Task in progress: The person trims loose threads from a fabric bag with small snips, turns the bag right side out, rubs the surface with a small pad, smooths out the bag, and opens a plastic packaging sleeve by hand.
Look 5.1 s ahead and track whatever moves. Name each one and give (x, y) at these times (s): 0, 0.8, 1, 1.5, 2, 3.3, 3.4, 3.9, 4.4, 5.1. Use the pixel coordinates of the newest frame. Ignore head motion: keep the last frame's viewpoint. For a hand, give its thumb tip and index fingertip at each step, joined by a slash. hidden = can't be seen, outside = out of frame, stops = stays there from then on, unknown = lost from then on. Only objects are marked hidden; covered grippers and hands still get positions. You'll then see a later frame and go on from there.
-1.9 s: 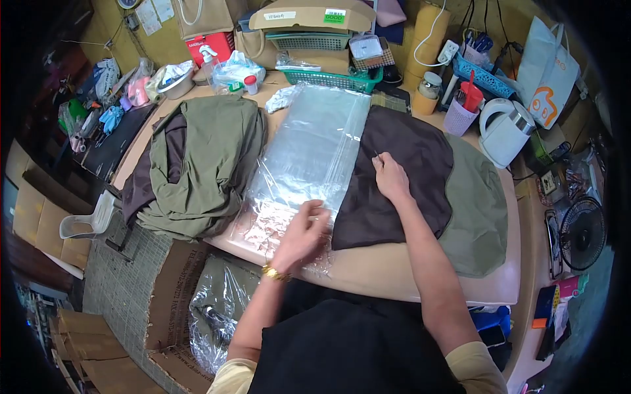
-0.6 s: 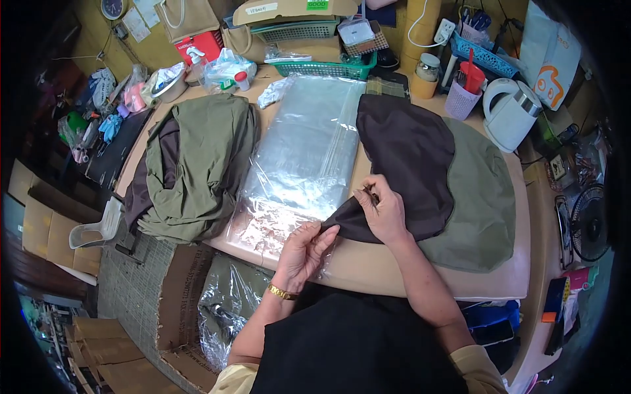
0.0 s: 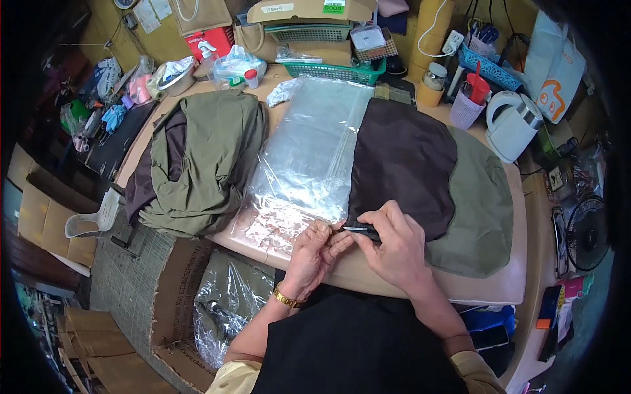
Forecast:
olive green fabric bag with dark brown lining: (434, 185) (438, 189) (438, 187) (438, 188) (437, 187) (409, 212) (397, 221) (398, 226) (401, 207) (389, 214)
small black thread snips: (361, 230) (368, 225) (377, 215) (382, 216) (370, 224) hidden hidden hidden hidden hidden
left hand: (322, 223)/(329, 231) (345, 234)/(339, 215) (344, 229)/(342, 213) (343, 223)/(346, 218) (334, 219)/(339, 222) (284, 226)/(282, 210) (308, 230)/(293, 207) (290, 249)/(277, 199) (298, 267)/(299, 250) (360, 299)/(385, 266)
right hand: (358, 233)/(364, 219) (351, 224)/(362, 214) (353, 214)/(362, 217) (359, 210)/(371, 218) (363, 222)/(371, 208) (341, 267)/(342, 263) (344, 263)/(347, 257) (299, 191)/(290, 182) (373, 128)/(396, 132) (424, 134)/(425, 119)

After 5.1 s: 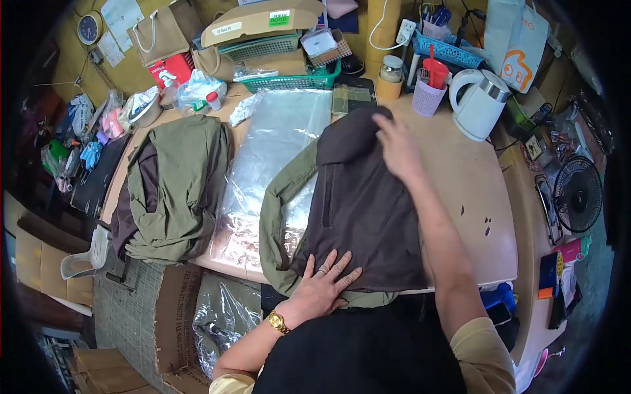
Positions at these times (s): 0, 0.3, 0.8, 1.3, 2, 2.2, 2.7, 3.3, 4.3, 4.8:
olive green fabric bag with dark brown lining: (355, 215) (354, 214) (353, 227) (349, 226) (354, 236) (351, 239) (294, 137) (317, 202) (355, 239) (352, 239)
left hand: (342, 301)/(360, 266) (343, 296)/(358, 265) (343, 296)/(348, 295) (344, 302)/(349, 293) (301, 242)/(307, 220) (292, 226)/(299, 210) (299, 91)/(316, 53) (234, 171)/(235, 163) (279, 221)/(266, 198) (359, 226)/(342, 216)
right hand: (380, 129)/(380, 114) (383, 134)/(391, 127) (331, 170)/(336, 150) (360, 136)/(367, 128) (350, 224)/(353, 213) (346, 217)/(339, 211) (396, 143)/(367, 145) (415, 191)/(407, 192) (436, 223)/(441, 213) (428, 232)/(441, 215)

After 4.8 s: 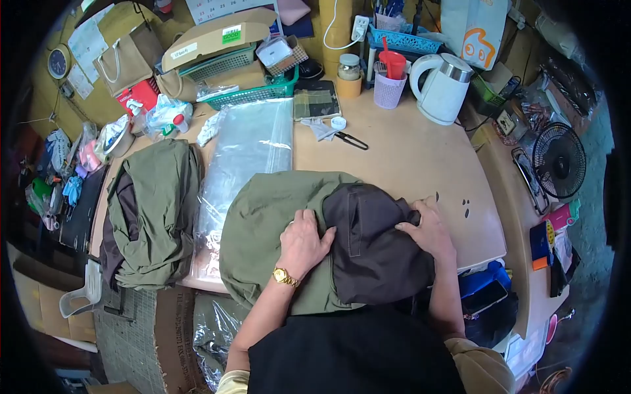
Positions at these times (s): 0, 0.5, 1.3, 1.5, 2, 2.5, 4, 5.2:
olive green fabric bag with dark brown lining: (325, 241) (320, 237) (313, 234) (312, 234) (313, 235) (311, 234) (307, 226) (311, 230)
left hand: (330, 228)/(312, 220) (288, 233)/(277, 236) (308, 241)/(297, 246) (307, 241)/(297, 246) (308, 240)/(297, 245) (308, 240)/(297, 245) (322, 220)/(322, 214) (317, 225)/(305, 213)
right hand: (402, 224)/(413, 204) (408, 227)/(398, 218) (341, 198)/(342, 195) (373, 171)/(372, 176) (343, 214)/(342, 206) (349, 218)/(344, 211) (336, 215)/(341, 207) (373, 201)/(379, 172)

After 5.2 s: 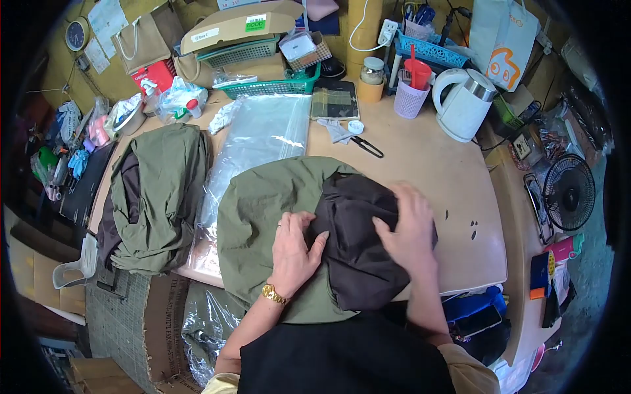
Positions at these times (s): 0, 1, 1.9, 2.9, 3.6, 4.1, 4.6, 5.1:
olive green fabric bag with dark brown lining: (317, 236) (370, 223) (348, 204) (365, 207) (348, 195) (332, 203) (333, 214) (340, 192)
left hand: (324, 232)/(312, 218) (307, 228)/(321, 209) (330, 225)/(361, 184) (368, 311)/(372, 297) (343, 243)/(340, 233) (315, 227)/(317, 211) (313, 212)/(311, 198) (321, 227)/(318, 210)
right hand: (384, 214)/(394, 186) (318, 212)/(317, 188) unknown

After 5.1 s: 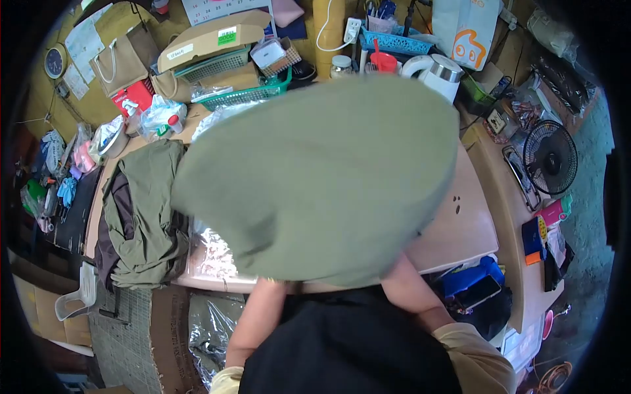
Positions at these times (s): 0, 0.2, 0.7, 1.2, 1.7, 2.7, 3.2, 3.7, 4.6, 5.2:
olive green fabric bag with dark brown lining: (320, 182) (336, 200) (314, 196) (314, 192) (312, 193) (316, 184) (221, 174) (264, 210) (276, 245) (258, 234)
left hand: (307, 217)/(302, 202) (301, 226)/(297, 211) (332, 225)/(317, 217) (315, 205)/(319, 213) (302, 176)/(295, 173) (265, 171)/(256, 165) (226, 169)/(237, 160) (250, 224)/(262, 210) (206, 242)/(217, 222) (216, 199)/(229, 182)
right hand: (341, 191)/(347, 171) (347, 191)/(354, 173) (315, 176)/(322, 156) (316, 162)/(323, 142) (319, 163)/(326, 143) (329, 156)/(336, 139) (288, 231)/(280, 226) (296, 255)/(304, 260) (301, 149)/(308, 182) (338, 166)/(328, 164)

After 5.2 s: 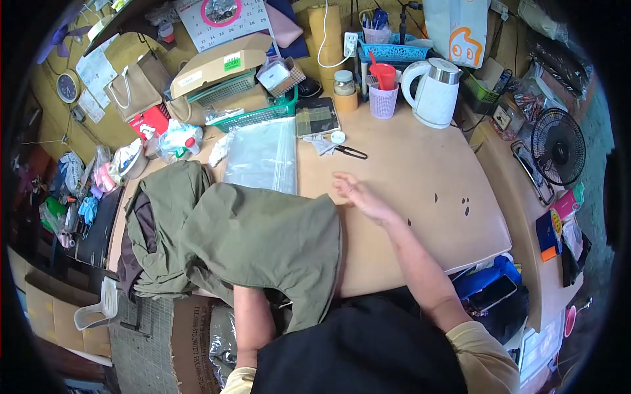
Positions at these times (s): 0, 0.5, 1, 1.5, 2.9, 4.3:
olive green fabric bag with dark brown lining: (271, 244) (264, 242) (216, 192) (283, 175) (314, 194) (319, 196)
left hand: (232, 213)/(243, 198) (243, 230)/(256, 214) (219, 213)/(233, 195) (237, 186)/(254, 168) (323, 239)/(322, 221) (338, 220)/(334, 213)
right hand: (342, 178)/(335, 177) (326, 176)/(305, 180) (362, 164)/(346, 167) (401, 163)/(408, 144) (351, 238)/(344, 216) (333, 258)/(337, 229)

